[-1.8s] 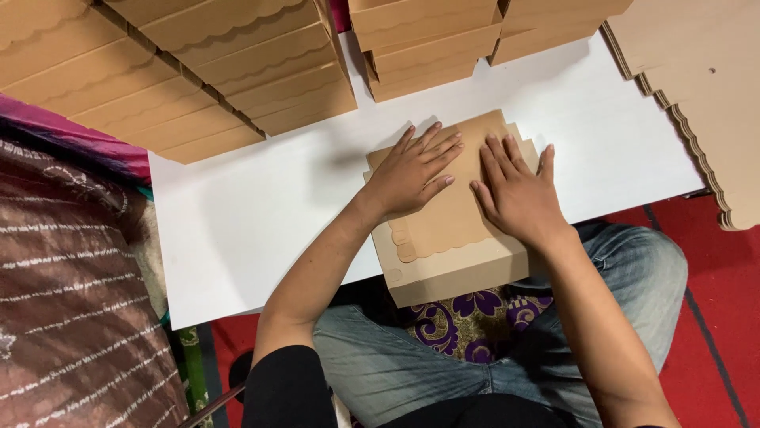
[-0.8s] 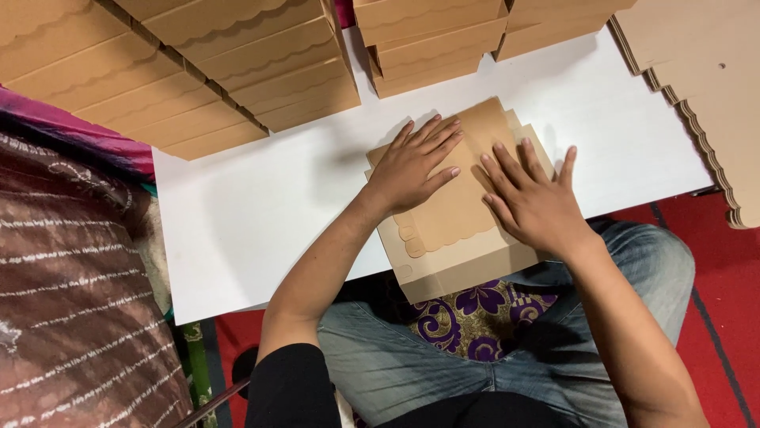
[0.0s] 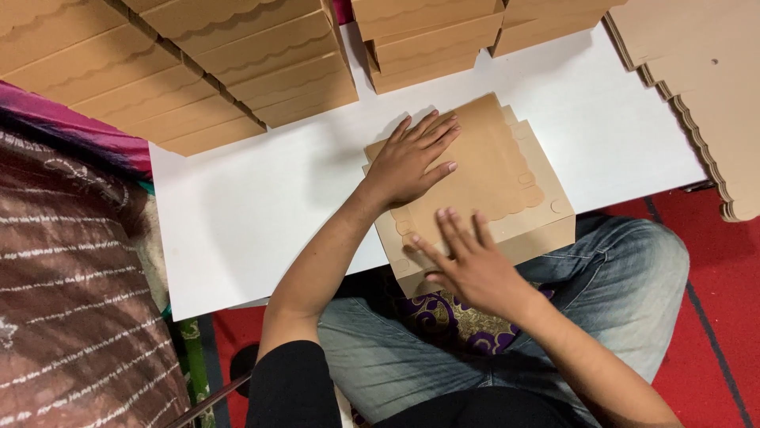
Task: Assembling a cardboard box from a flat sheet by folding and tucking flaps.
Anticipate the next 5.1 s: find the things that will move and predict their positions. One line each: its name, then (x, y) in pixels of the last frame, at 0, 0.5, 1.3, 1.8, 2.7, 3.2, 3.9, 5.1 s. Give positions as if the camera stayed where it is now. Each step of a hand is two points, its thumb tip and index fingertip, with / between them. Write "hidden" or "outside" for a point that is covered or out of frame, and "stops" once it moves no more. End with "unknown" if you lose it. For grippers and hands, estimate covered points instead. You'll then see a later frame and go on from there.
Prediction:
right hand: (422, 279)/(411, 239) (466, 243)/(464, 218) (499, 192)/(494, 172) (479, 158)/(476, 134) (476, 151)/(472, 122) (499, 210)/(499, 180) (518, 205)/(521, 174) (439, 257)/(432, 247)

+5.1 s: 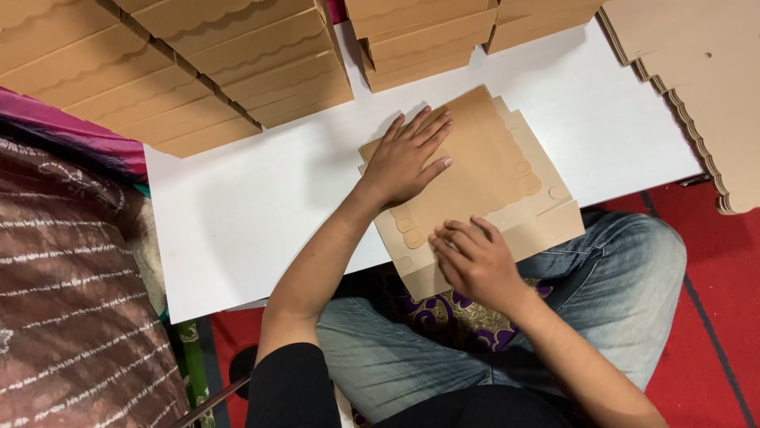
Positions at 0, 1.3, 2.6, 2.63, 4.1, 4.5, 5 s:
folded flat cardboard box blank: (467, 191) (461, 193) (459, 191) (459, 191) (451, 192) (451, 190) (457, 181)
left hand: (450, 162)/(451, 124) (448, 169)/(451, 129) (450, 175)/(452, 128) (450, 175)/(452, 128) (404, 143)/(388, 146) (408, 140)/(392, 132) (414, 131)/(403, 121)
right hand: (436, 255)/(429, 245) (515, 214)/(512, 205) (471, 124)/(460, 104) (470, 123)/(460, 104) (458, 125)/(450, 104) (441, 130)/(435, 110) (425, 105)/(427, 95)

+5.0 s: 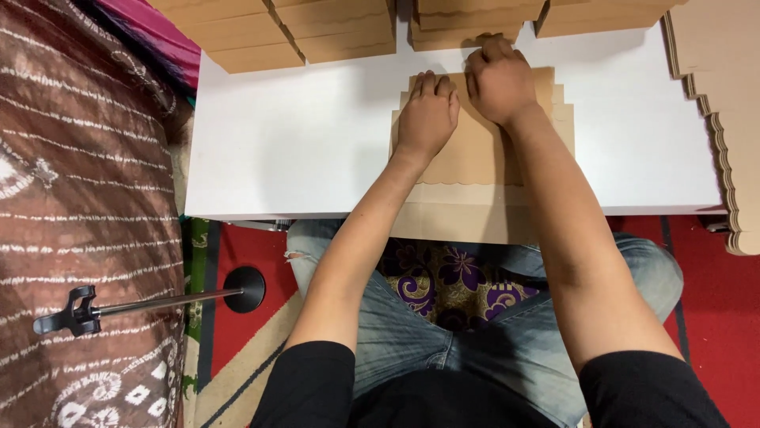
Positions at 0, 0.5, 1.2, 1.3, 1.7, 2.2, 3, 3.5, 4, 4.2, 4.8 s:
left hand: (452, 93)/(446, 82) (454, 113)/(438, 81) (465, 178)/(441, 151) (470, 193)/(445, 166) (477, 221)/(451, 192) (471, 142)/(437, 111) (464, 188)/(439, 156) (472, 221)/(439, 188) (517, 210)/(496, 174) (488, 209)/(473, 181) (489, 213)/(470, 187)
right hand: (471, 70)/(476, 61) (455, 83)/(447, 74) (459, 82)/(449, 72) (460, 82)/(449, 72) (464, 82)/(452, 71) (470, 81)/(461, 65) (469, 81)/(464, 68) stops

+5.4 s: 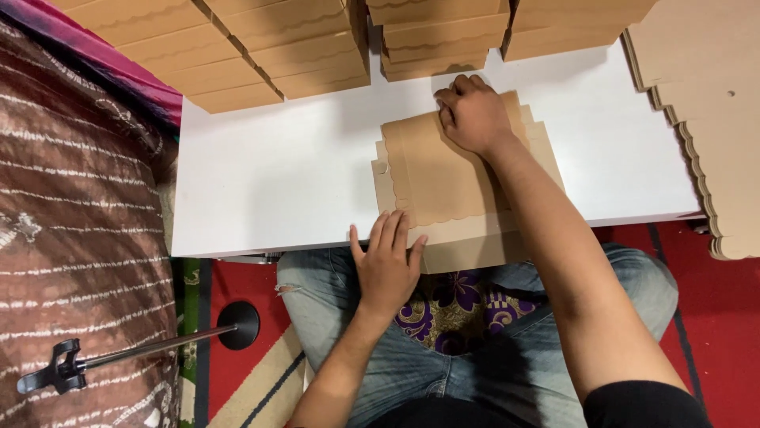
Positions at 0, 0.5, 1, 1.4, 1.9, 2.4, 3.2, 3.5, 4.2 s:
left hand: (425, 238)/(409, 216) (489, 224)/(470, 201) (418, 233)/(402, 217) (483, 226)/(467, 207) (450, 235)/(435, 211) (422, 216)/(407, 218) (419, 208)/(404, 219) (417, 208)/(405, 215) (402, 209)/(398, 207)
right hand: (444, 106)/(439, 98) (444, 110)/(441, 98) (445, 108)/(440, 97) (445, 109)/(440, 98) (443, 110)/(439, 99) (436, 121)/(434, 101) (432, 200)/(445, 162) (473, 197)/(491, 152) (534, 193)/(555, 157)

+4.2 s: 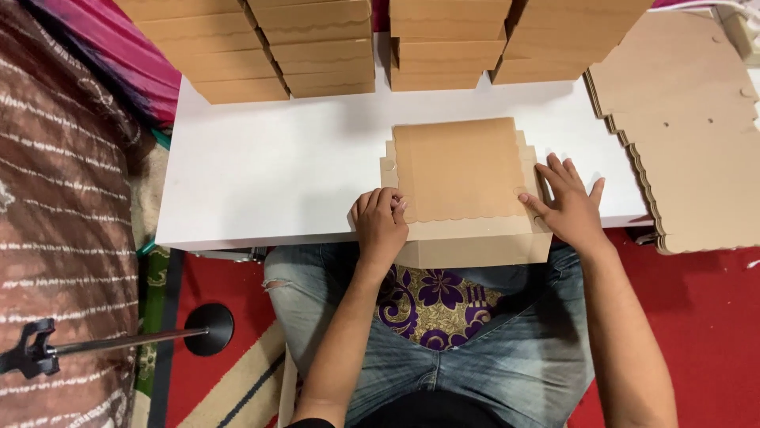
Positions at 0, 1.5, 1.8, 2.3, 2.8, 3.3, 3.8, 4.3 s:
left hand: (403, 204)/(400, 202) (414, 207)/(393, 193) (404, 206)/(381, 194) (399, 211)/(375, 198) (394, 209)/(372, 204) (394, 210)/(374, 204) (396, 211)/(375, 202) (400, 213)/(374, 196)
right hand: (520, 195)/(536, 166) (478, 195)/(511, 161) (493, 198)/(514, 168) (486, 201)/(516, 162) (393, 205)/(411, 165) (487, 197)/(502, 165) (510, 199)/(511, 190) (488, 194)/(510, 190)

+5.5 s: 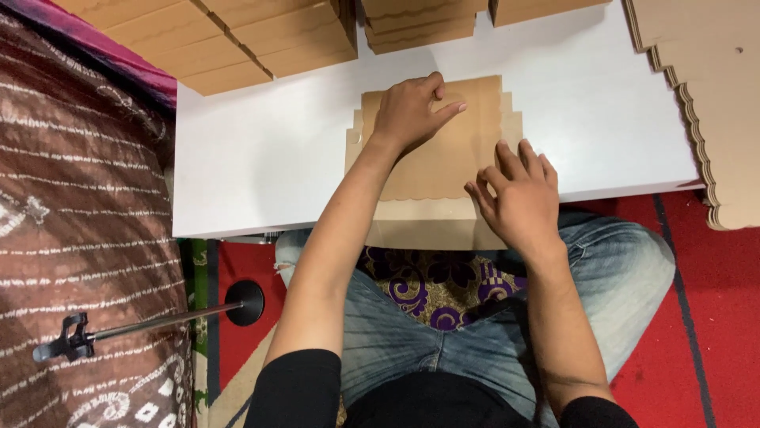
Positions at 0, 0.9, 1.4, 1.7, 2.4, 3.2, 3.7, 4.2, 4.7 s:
left hand: (462, 105)/(434, 103) (475, 91)/(440, 98) (471, 84)/(443, 95) stops
right hand: (471, 184)/(486, 183) (463, 160)/(478, 145) (471, 113)/(478, 87) (468, 150)/(478, 123) (462, 177)/(480, 151) (472, 197)/(481, 161) (467, 118)/(480, 92) (467, 204)/(482, 175) (472, 130)/(483, 101)

